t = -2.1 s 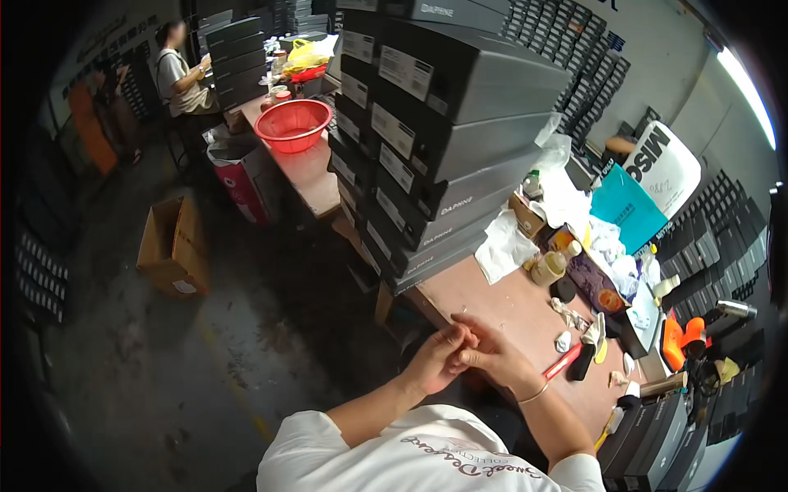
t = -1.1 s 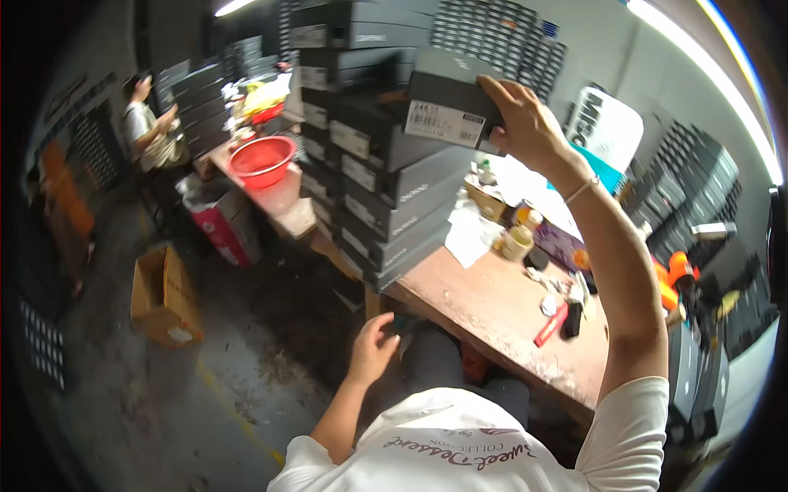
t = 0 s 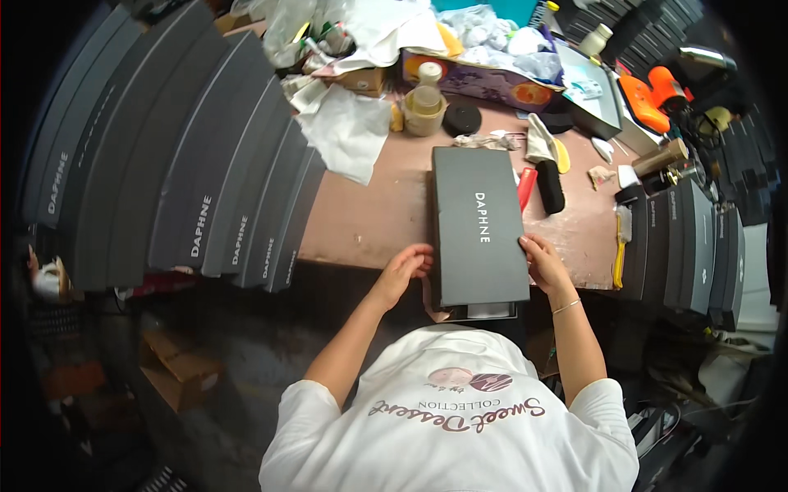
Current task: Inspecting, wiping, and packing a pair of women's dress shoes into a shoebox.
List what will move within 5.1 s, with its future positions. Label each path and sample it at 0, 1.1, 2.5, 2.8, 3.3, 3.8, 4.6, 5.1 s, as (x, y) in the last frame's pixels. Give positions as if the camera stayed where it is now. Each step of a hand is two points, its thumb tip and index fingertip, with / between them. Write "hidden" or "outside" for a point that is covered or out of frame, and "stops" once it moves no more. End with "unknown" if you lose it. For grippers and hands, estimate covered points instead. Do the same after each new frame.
dark grey DAPHNE shoebox lid: (479, 225) (365, 238) stops
gold high-heeled sandal with pearl strap: hidden (442, 287) (557, 234) (490, 265) (466, 275) (412, 270) (398, 347) (415, 339)
white wrapping tissue: hidden (445, 224) (478, 240) (467, 237) stops
crumpled white paper wad: hidden hidden (552, 193) (483, 219) (466, 270) (500, 261) (490, 242) (490, 242)
left hand: (422, 254)/(429, 248) (348, 224)/(341, 206) (467, 235)/(471, 216) (454, 225)/(481, 225) (391, 260)/(446, 245) (408, 277)/(421, 234) (423, 298)/(434, 269) (433, 305)/(440, 303)
right hand: (520, 236)/(514, 235) (498, 260)/(515, 236) (587, 262)/(572, 269) (525, 314)/(520, 313) (478, 295)/(481, 268) (509, 290)/(514, 266) (468, 304)/(450, 301) (536, 148)/(538, 144)

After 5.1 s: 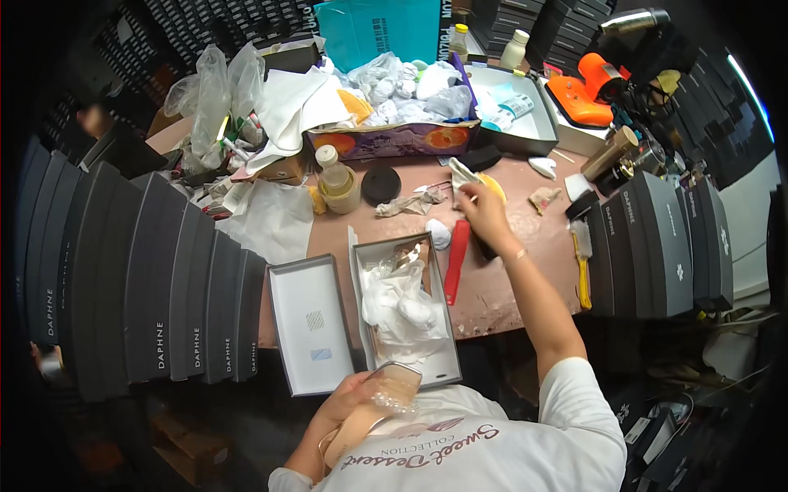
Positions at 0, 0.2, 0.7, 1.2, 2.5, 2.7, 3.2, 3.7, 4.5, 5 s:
gold high-heeled sandal with pearl strap: (366, 412) (351, 402) (333, 387) (341, 386) (357, 441) (367, 444) (375, 452) stops
white wiping cloth: (464, 180) (457, 187) (442, 171) (327, 159) (360, 259) (421, 410) (446, 401) (436, 399) (443, 399) (434, 398)
left hand: (373, 382)/(387, 375) (354, 361)/(364, 354) (330, 342)/(345, 337) (340, 346)/(356, 333) (378, 408)/(388, 392) (390, 414)/(403, 392) (401, 431)/(416, 411) stops
right hand: (456, 197)/(459, 191) (450, 174)/(462, 169) (447, 142)/(445, 137) (333, 157)/(327, 147) (350, 240)/(342, 228) (423, 406)/(408, 399) (451, 434)/(430, 426) (436, 413)/(415, 402) (443, 428)/(423, 421) (436, 410)/(414, 401)

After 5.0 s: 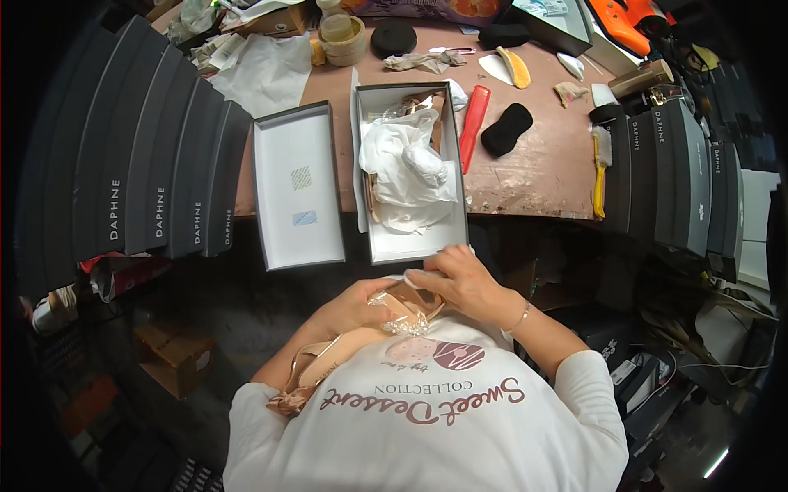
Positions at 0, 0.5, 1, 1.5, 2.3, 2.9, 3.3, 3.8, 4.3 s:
gold high-heeled sandal with pearl strap: (357, 338) (351, 341) (346, 329) (254, 289) (371, 275) (370, 281) (370, 288) (369, 280) (333, 238)
white wiping cloth: (437, 276) (431, 277) (471, 288) (430, 263) (428, 246) (386, 281) (379, 288) (381, 312) (434, 201)
left hand: (397, 317)/(416, 292) (395, 320)/(413, 294) (370, 291)/(391, 271) (242, 248)/(263, 233) (367, 254)/(374, 237) (378, 316)/(378, 292) (381, 327)/(374, 300) (375, 326)/(372, 295) (341, 281)/(338, 259)
right hand: (436, 292)/(412, 277) (425, 315)/(400, 300) (476, 293)/(456, 282) (436, 260)/(414, 246) (427, 207)/(407, 197) (391, 300)/(364, 287) (382, 297)/(361, 279) (388, 321)/(368, 310) (435, 193)/(424, 176)

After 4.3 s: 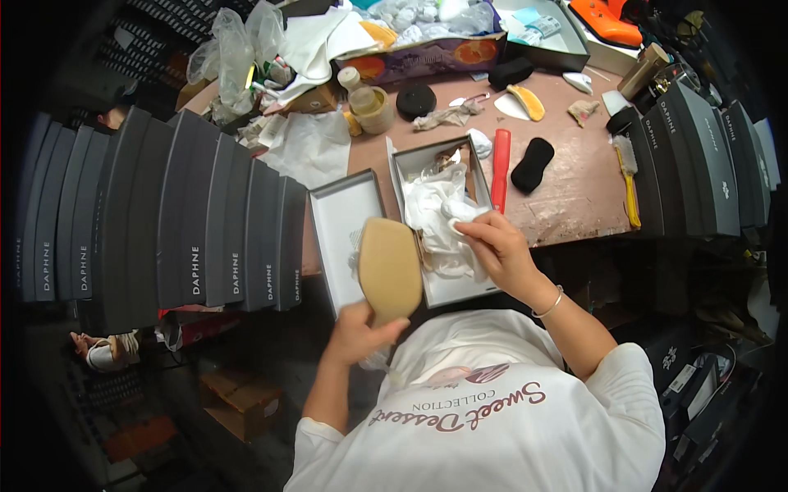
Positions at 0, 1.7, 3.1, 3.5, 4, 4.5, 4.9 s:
gold high-heeled sandal with pearl strap: (389, 289) (344, 250) stops
gold high-heeled sandal with pearl strap: (452, 164) (378, 234) (413, 384) (414, 381) stops
white wiping cloth: (470, 246) (472, 265) (471, 318) (489, 309) (482, 302) (491, 312) (504, 308)
crumpled white paper wad: hidden (431, 214) (445, 347) stops
left hand: (400, 325)/(396, 307) (381, 254)/(366, 233) (454, 345)/(457, 315) (454, 353)/(450, 290) (454, 350)/(450, 286) (450, 351)/(436, 282) (449, 349)/(436, 279)
right hand: (471, 239)/(459, 226) (481, 232)/(469, 229) (471, 338)/(454, 328) (484, 346)/(467, 335) (481, 331)/(467, 320) (482, 351)/(467, 347) (481, 347)/(468, 338)

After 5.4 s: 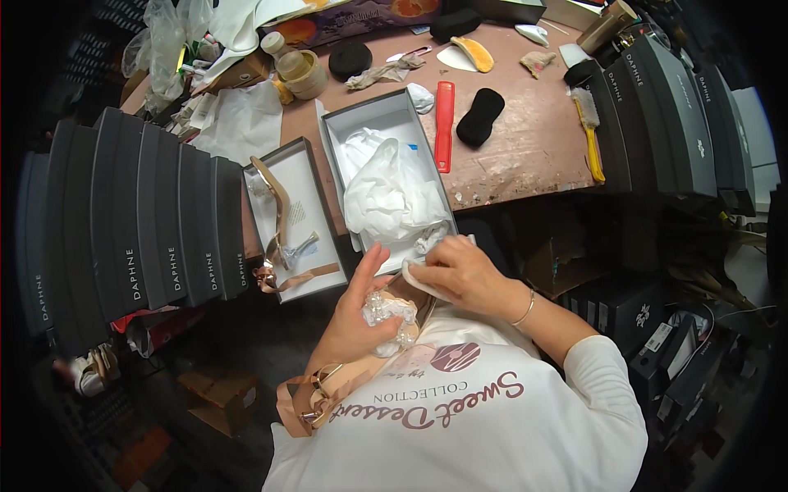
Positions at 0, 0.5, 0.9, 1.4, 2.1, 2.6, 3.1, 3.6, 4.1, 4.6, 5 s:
gold high-heeled sandal with pearl strap: (367, 357) (361, 358) (354, 333) (362, 313) (333, 288) (371, 298) (366, 301) (367, 298) (368, 300) (364, 292) (367, 293)
white wiping cloth: (425, 276) (424, 283) (447, 270) (401, 242) (369, 261) (386, 245) (384, 253) (398, 253) (386, 250) (448, 260) (389, 297)
crumpled white paper wad: (390, 322) (388, 323) (369, 300) (369, 280) hidden hidden hidden hidden hidden hidden hidden
left hand: (400, 323)/(378, 247) (393, 318)/(370, 245) (364, 286)/(335, 222) (386, 322)/(346, 240) (276, 301)/(355, 259) (328, 309)/(396, 286) (324, 307)/(391, 281) (320, 316)/(392, 291) (321, 316)/(394, 295) (321, 312)/(393, 292) (328, 306)/(395, 291)
right hand: (433, 293)/(417, 281) (426, 315)/(408, 304) (449, 263)/(436, 253) (395, 212)/(378, 207) (378, 274)/(365, 259) (381, 260)/(376, 245) (382, 287)/(372, 260) (398, 271)/(387, 254) (386, 248)/(373, 231) (446, 221)/(429, 218) (398, 289)/(384, 278)

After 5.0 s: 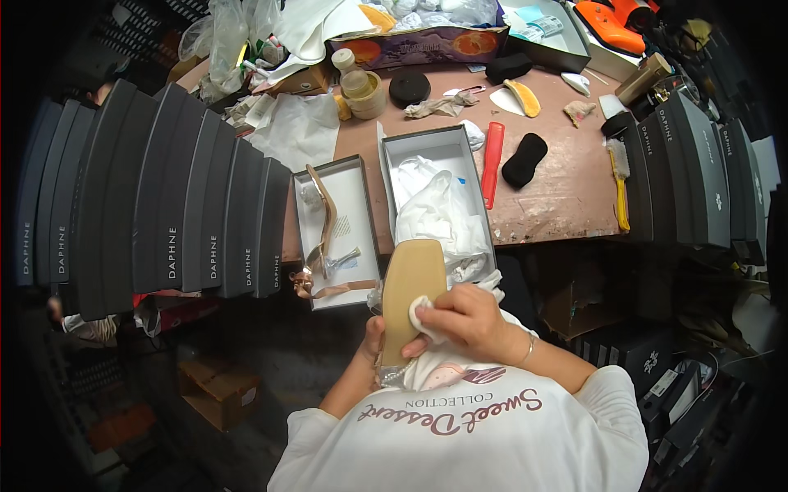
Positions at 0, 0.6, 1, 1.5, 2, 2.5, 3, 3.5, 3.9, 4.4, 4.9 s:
gold high-heeled sandal with pearl strap: (405, 310) (405, 312) (393, 308) (385, 276) (411, 271) (424, 294) (393, 230) (442, 244) (432, 246) (427, 287) (413, 266)
white wiping cloth: (428, 315) (404, 305) (456, 244) (471, 265) (484, 262) (453, 249) (492, 114) stops
crumpled white paper wad: hidden hidden hidden hidden hidden hidden (371, 188) (433, 212) (423, 230) (409, 309) (474, 236)
left hand: (367, 316)/(430, 311) (371, 323)/(427, 307) (355, 319)/(419, 301) (349, 275)/(410, 264) (377, 267)/(433, 267) (393, 303)/(450, 300) (377, 186)/(389, 174) (428, 234)/(400, 197) (374, 242)/(416, 215) (394, 294)/(426, 254) (390, 271)/(421, 235)
right hand: (437, 309)/(427, 297) (414, 300)/(399, 284) (446, 225)/(440, 216) (476, 223)/(461, 231) (496, 226)/(477, 227) (453, 269)/(450, 258) (473, 139)/(474, 102) (460, 264)/(466, 205) (434, 274)/(441, 232) (435, 322)/(431, 306) (484, 266)/(482, 240)

